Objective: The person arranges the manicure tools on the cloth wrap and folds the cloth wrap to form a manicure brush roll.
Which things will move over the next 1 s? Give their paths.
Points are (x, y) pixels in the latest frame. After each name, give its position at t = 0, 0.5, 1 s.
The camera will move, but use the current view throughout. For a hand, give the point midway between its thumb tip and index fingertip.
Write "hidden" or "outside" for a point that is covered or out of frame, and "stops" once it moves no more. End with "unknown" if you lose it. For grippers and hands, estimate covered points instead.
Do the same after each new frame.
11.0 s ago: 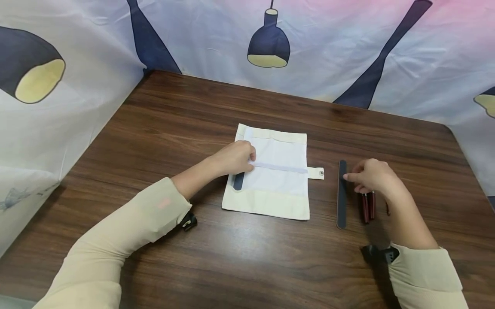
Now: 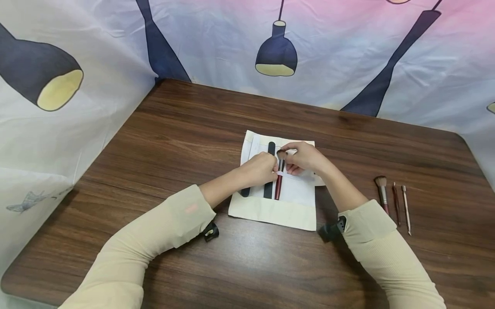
right hand: (273, 153) (313, 159) (377, 180)

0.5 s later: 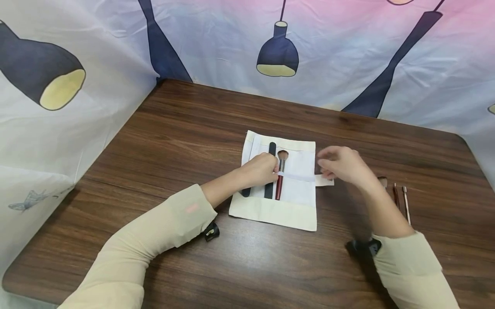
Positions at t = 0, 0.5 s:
right hand: (314, 159) (378, 181)

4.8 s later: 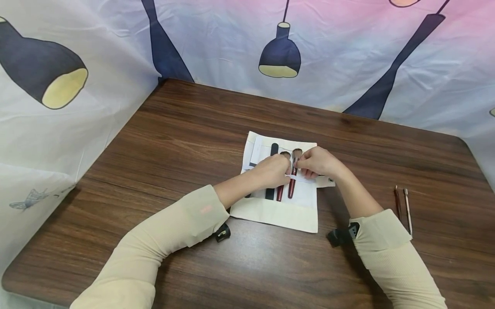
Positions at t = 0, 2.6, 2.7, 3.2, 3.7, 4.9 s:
thin red cuticle tool: (398, 206) hidden (386, 182) (361, 156) (339, 145) (304, 169)
left hand: (279, 179) (280, 179) (281, 180) (291, 181) stops

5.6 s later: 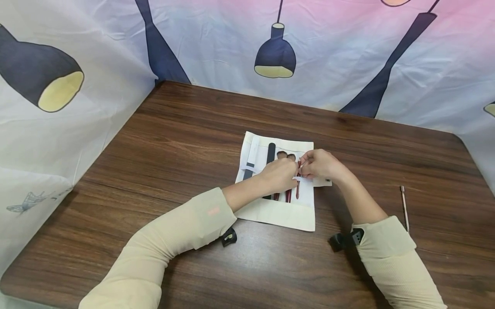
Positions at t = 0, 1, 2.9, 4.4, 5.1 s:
silver cuticle pusher: (405, 210) (405, 210) (395, 204) (319, 153) (309, 165)
right hand: (296, 169) (326, 166) (390, 196) (320, 147) (307, 155)

